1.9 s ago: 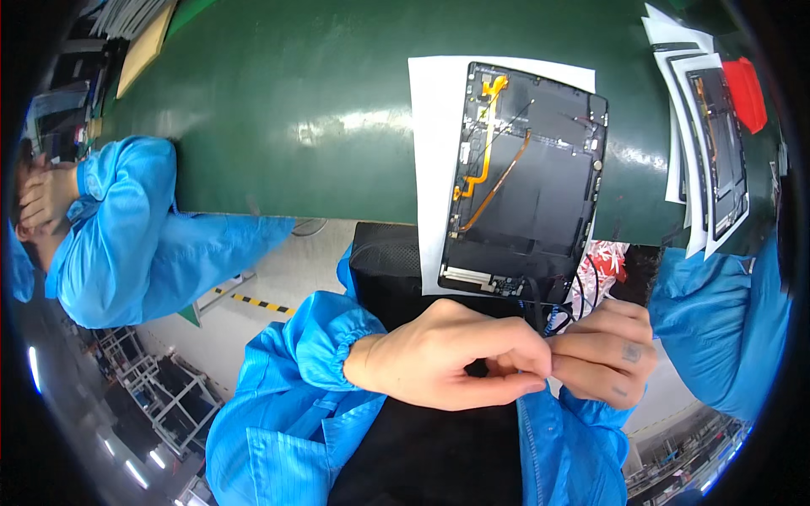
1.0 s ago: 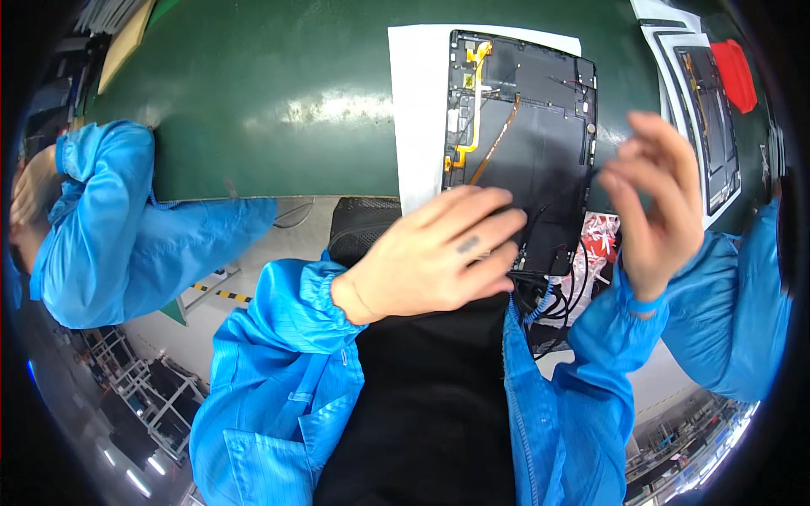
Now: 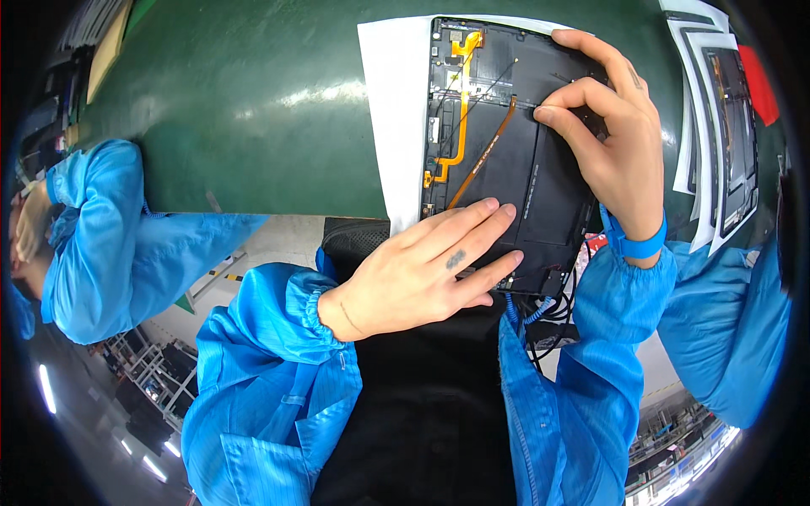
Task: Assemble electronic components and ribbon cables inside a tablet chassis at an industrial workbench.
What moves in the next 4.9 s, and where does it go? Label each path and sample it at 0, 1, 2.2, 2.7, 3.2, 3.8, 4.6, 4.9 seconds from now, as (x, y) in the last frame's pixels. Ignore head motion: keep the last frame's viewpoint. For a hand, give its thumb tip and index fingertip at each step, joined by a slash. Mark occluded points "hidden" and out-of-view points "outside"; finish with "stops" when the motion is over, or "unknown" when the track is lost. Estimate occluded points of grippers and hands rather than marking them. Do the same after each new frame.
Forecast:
black tablet chassis with white protective sheet: (513, 152) (516, 155) (531, 136) (526, 143) (522, 144) (526, 137) (533, 138) (545, 155)
black ribbon cable: (530, 183) (533, 179) (555, 162) stops
left hand: (475, 299)/(517, 260) (495, 250)/(525, 204) (452, 125)/(477, 92) (441, 230)/(469, 199) (439, 235)/(443, 202) (440, 246)/(429, 167) (423, 278)/(421, 214) (485, 276)/(498, 256)
right hand: (552, 110)/(560, 102) (552, 116)/(561, 108) (612, 74)/(607, 63) (605, 73)/(600, 64) (599, 74)/(596, 67) (499, 250)/(491, 208) (555, 253)/(571, 238) (509, 251)/(521, 242)

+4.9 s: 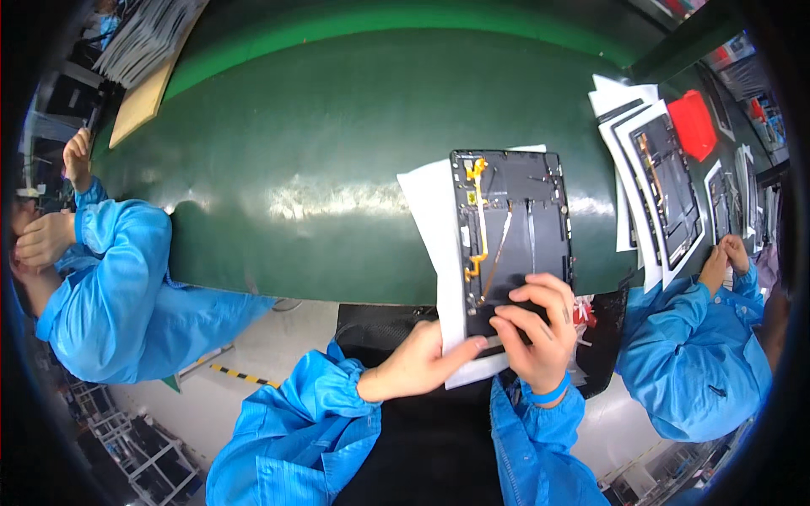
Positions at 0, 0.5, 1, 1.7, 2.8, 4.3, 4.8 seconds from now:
black tablet chassis with white protective sheet: (513, 247) (585, 207) (603, 190) (549, 178) (557, 186) (535, 164) (534, 186)
left hand: (477, 345)/(485, 330) (530, 342)/(534, 306) (521, 344)/(518, 337) (514, 301)/(517, 289) (513, 304)/(515, 288) (498, 293)/(504, 277) (510, 313)/(509, 277)
right hand: (494, 322)/(502, 311) (527, 337)/(550, 306) (512, 342)/(541, 311) (518, 293)/(533, 263) (515, 303)/(527, 266) (584, 297)/(560, 287) (564, 288)/(576, 252)

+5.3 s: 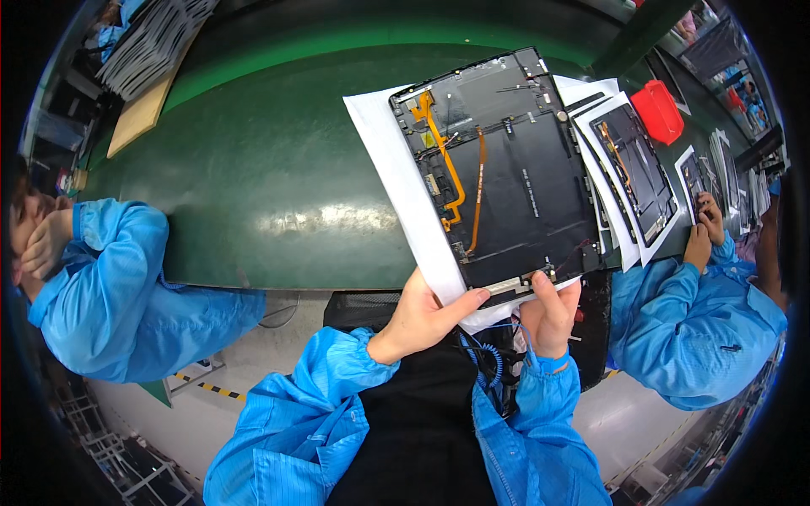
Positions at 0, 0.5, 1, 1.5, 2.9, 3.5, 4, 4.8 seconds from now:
black tablet chassis with white protective sheet: (500, 175) (401, 159) (452, 143) (448, 141) (164, 181) stops
black tablet chassis with white protective sheet: (635, 171) (635, 171) (635, 171) (635, 171) (635, 171) (635, 171) (635, 171) (617, 170)
left hand: (481, 295)/(470, 260) (384, 252)/(371, 215) (428, 248)/(415, 211) (426, 247)/(413, 210) (283, 325)/(126, 185) unknown
right hand: (535, 278)/(544, 240) (537, 262)/(538, 226) (530, 264)/(527, 237) (524, 265)/(520, 241) (546, 276)/(546, 260) (518, 315)/(523, 301) (608, 288)/(617, 281) (606, 286)/(614, 268)

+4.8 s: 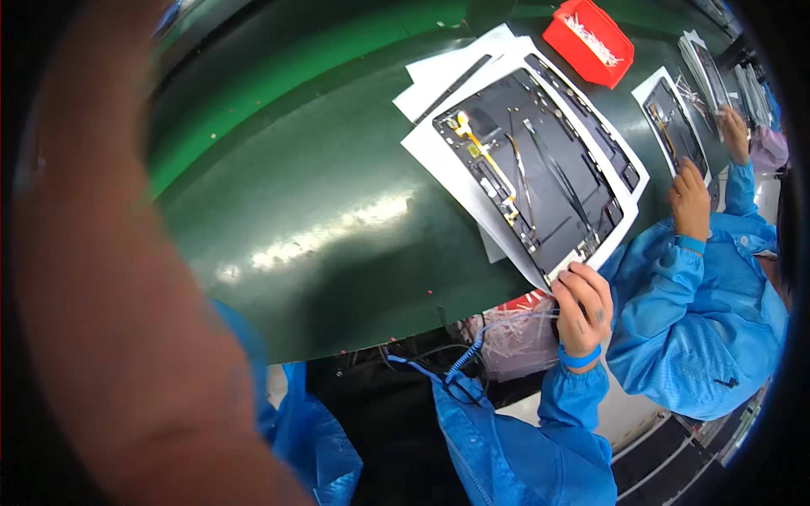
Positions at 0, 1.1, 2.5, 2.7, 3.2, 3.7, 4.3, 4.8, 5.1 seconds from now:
black tablet chassis with white protective sheet: (532, 171) (375, 248) (340, 295) stops
thin copper ribbon cable: (521, 175) (521, 175) (355, 284) (357, 312) (363, 301) (361, 308) (365, 314) (372, 323) (368, 325)
left hand: (395, 150)/(333, 53) (341, 315)/(354, 266) (343, 300)/(335, 301) (337, 302)/(328, 301) (342, 313)/(329, 305) (334, 308)/(325, 309) (335, 322)/(363, 336) (351, 334)/(370, 338) (347, 347)/(363, 338)
right hand: (555, 300)/(557, 285) (420, 400)/(392, 404) (363, 277)/(353, 256) (373, 277)/(362, 259) (351, 297)/(350, 277) (356, 299)/(356, 291) (359, 323)/(353, 318) (365, 353)/(353, 345) (359, 349)/(344, 339)

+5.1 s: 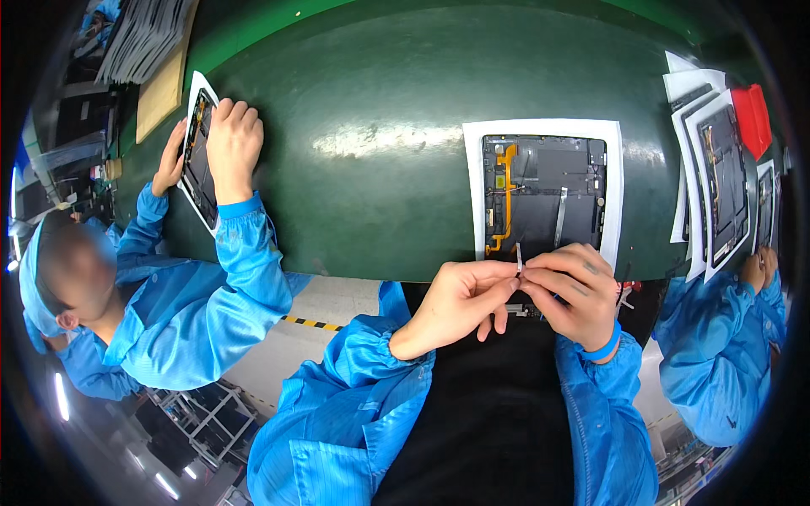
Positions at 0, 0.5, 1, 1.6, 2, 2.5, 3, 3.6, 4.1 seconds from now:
thin copper ribbon cable: (519, 257) (519, 258) (513, 262) (519, 249) (522, 240) (527, 229) (527, 224) (531, 216) (533, 207)
left hand: (514, 280)/(526, 273) (515, 286)/(532, 274) (503, 293)/(516, 284) (521, 278)/(509, 282) (504, 277)/(507, 253) (497, 281)/(514, 252) (497, 277)/(516, 246) (507, 266)/(528, 232) (514, 247)/(535, 211)
right hand: (529, 286)/(531, 273) (534, 271)/(535, 262) (656, 323)/(661, 323) (526, 280)/(527, 260) (534, 257)/(535, 245) (542, 209)/(548, 200) (541, 205)/(546, 197) (544, 203)/(549, 195) (549, 201)/(554, 190)

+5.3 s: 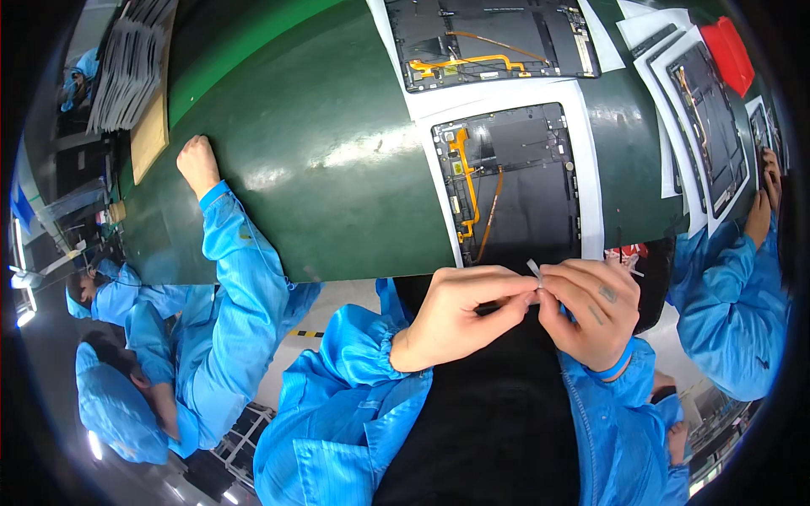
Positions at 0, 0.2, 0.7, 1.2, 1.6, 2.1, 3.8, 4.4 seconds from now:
black ribbon cable: (535, 272) (539, 275) (519, 327) (528, 273) (532, 231) (523, 227) stops
thin white backing strip: (534, 268) (536, 268) (638, 272) hidden hidden hidden hidden hidden
left hand: (523, 298)/(535, 282) (526, 306)/(540, 289) (484, 365)/(500, 356) (521, 326)/(527, 325) (503, 284)/(513, 244) (494, 282)/(527, 266) (498, 269)/(526, 246) (508, 239)/(523, 201)
right hand: (546, 290)/(546, 280) (554, 289)/(556, 282) (663, 268)/(664, 264) (537, 316)/(534, 300) (542, 190)/(537, 175) (524, 178)/(527, 167) (526, 176)/(529, 165) (526, 172)/(524, 155)

